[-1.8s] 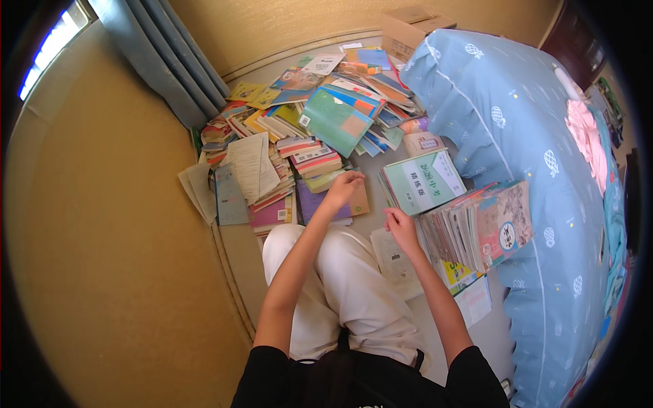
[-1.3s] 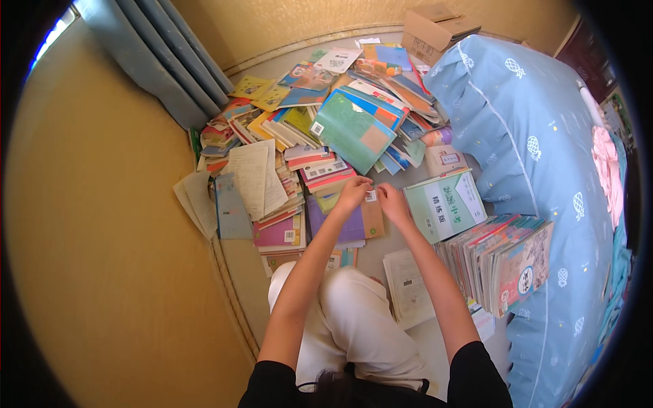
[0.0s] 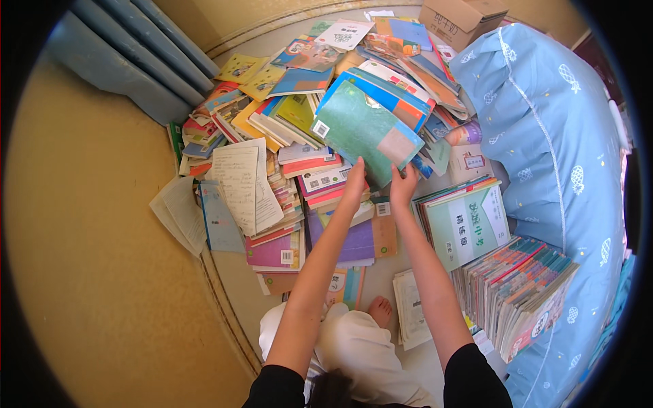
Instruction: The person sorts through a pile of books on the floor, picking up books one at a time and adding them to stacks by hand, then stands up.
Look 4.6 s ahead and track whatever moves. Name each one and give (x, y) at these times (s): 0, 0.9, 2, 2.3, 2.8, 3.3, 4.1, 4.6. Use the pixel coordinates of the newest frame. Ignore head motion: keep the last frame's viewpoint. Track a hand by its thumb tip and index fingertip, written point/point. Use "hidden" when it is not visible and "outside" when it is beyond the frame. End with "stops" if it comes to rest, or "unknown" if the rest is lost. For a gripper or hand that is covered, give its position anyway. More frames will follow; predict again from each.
green biology textbook: (365, 133) (359, 158) (331, 212) (348, 233) (418, 321) (492, 371) (556, 350) (552, 334)
left hand: (360, 157)/(360, 161) (324, 153)/(334, 160) (311, 214)/(316, 204) (318, 232)/(322, 214) (370, 310)/(376, 278) (459, 369)/(467, 341) (517, 350)/(519, 333) (532, 314)/(533, 298)
right hand: (394, 167)/(402, 163) (376, 213)/(378, 208) (375, 237)/(369, 229) (399, 267)/(388, 257) (439, 340)/(446, 307) (468, 374)/(481, 350) (513, 367)/(525, 350) (519, 348)/(526, 335)

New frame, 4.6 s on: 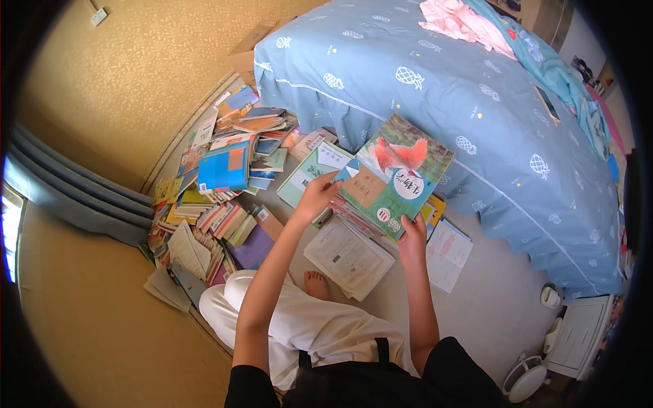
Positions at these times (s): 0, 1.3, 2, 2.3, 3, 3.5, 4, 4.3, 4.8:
left hand: (341, 183)/(344, 174) (344, 184)/(344, 172) (343, 185)/(342, 175) (330, 198)/(330, 188) (259, 221)/(267, 219) (236, 218)/(241, 213) (235, 201)/(241, 198) (228, 195)/(235, 195) (220, 190)/(231, 192)
right hand: (404, 217)/(406, 203) (404, 210)/(407, 217) (403, 218)/(408, 229) (391, 232)/(395, 246) (302, 256)/(302, 258) (253, 221)/(253, 223) (261, 192)/(263, 192) (250, 184)/(258, 176) (245, 179)/(260, 173)

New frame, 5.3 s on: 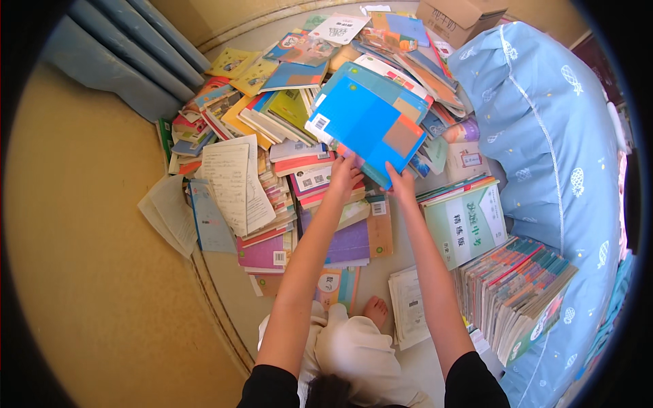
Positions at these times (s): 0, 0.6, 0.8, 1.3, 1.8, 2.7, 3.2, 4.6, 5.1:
blue math textbook: (365, 129) (366, 163) (372, 173) (436, 233) (395, 361) outside (507, 391) (548, 324) (546, 321)
left hand: (353, 153)/(354, 152) (353, 174)/(353, 169) (355, 186)/(353, 182) (349, 204)/(363, 187) (413, 336)/(412, 303) outside (505, 378)/(520, 355) (528, 302)/(529, 289) (520, 297)/(524, 285)
right hand: (386, 164)/(388, 170) (395, 187)/(394, 177) (400, 198)/(406, 183) (452, 270)/(464, 248) (425, 355)/(417, 366) (459, 407)/(472, 380) (482, 392)/(502, 369) (524, 339)/(534, 326) (526, 337)/(531, 325)

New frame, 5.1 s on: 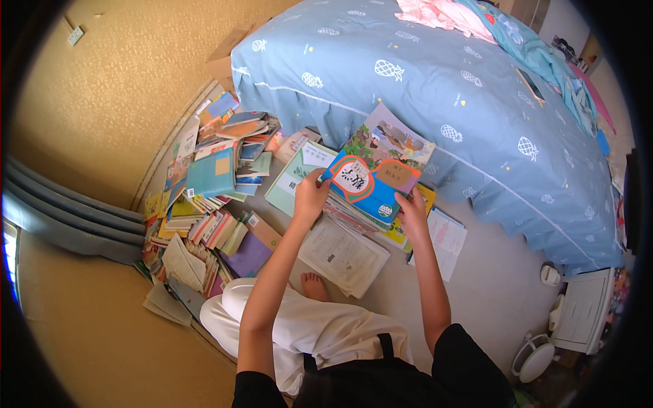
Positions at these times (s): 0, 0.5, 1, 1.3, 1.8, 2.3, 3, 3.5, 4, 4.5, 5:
teal geography textbook: (211, 173) (211, 173) (211, 173) (211, 173) (211, 173) (211, 173) (211, 173) (211, 173) (211, 173) (210, 179) (216, 198)
left hand: (327, 181)/(324, 172) (327, 184)/(325, 174) (329, 187)/(328, 176) (330, 188)/(327, 175) (324, 200)/(321, 185) (295, 222)/(298, 217) (239, 222)/(244, 218) (226, 211)/(230, 208) (225, 204)/(228, 202) (223, 202)/(227, 201) (229, 211)/(231, 211)
right hand: (397, 194)/(401, 182) (396, 201)/(415, 186) (396, 202)/(417, 187) (399, 201)/(418, 187) (403, 204)/(411, 194) (381, 243)/(379, 232) (271, 242)/(270, 244) (247, 205)/(247, 205) (236, 188)/(248, 183) (237, 191)/(246, 188) (245, 215)/(249, 216)

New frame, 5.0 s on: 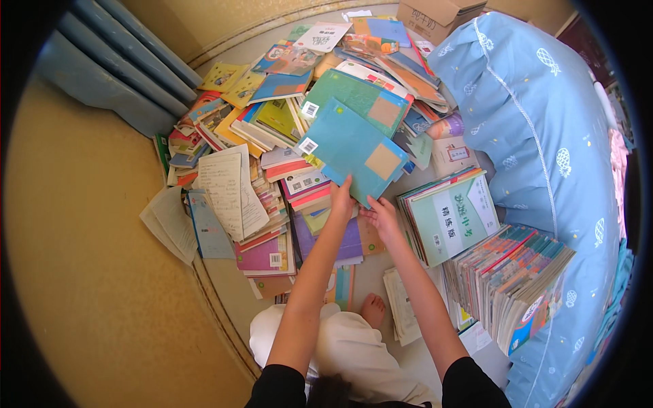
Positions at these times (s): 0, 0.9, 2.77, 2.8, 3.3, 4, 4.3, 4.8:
teal geography textbook: (353, 152) (361, 166) (473, 370) (476, 369) (536, 360) (552, 325) (549, 319) (550, 315)
left hand: (350, 174)/(347, 171) (345, 188)/(344, 177) (438, 362)/(450, 342) (441, 360)/(454, 341) (512, 355)/(517, 327) (538, 297)/(543, 283) (536, 290)/(543, 278) (533, 284)/(543, 274)
right hand: (370, 197)/(369, 198) (385, 187)/(383, 174) (480, 366)/(484, 338) (482, 367)/(487, 338) (509, 364)/(523, 346) (530, 332)/(536, 321) (528, 324)/(532, 314) (530, 321)/(535, 310)

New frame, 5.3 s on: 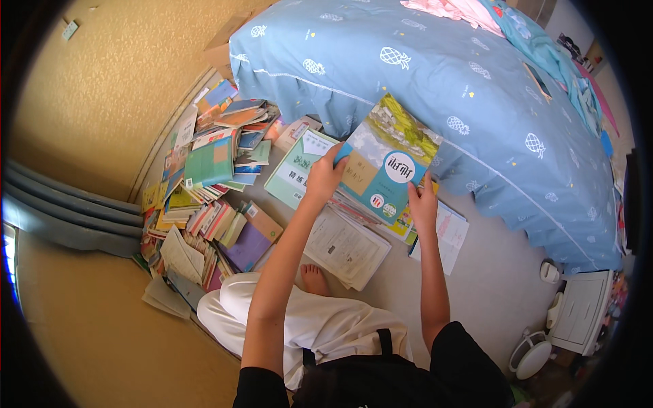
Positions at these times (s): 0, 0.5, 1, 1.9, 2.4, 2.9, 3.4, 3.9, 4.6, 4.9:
left hand: (348, 160)/(343, 145) (346, 159)/(343, 148) (342, 162)/(339, 155) (341, 165)/(335, 156) (341, 165)/(337, 155) (344, 164)/(339, 157) (339, 164)/(335, 158) (326, 169)/(325, 161) (241, 212)/(248, 203) (207, 230)/(215, 221)
right hand: (411, 185)/(429, 174) (413, 187)/(426, 175) (403, 192)/(415, 180) (406, 187)/(415, 176) (404, 190)/(416, 179) (409, 192)/(415, 180) (414, 195)/(422, 186) (411, 197)/(416, 185) (376, 232)/(385, 215) (307, 245)/(303, 237)

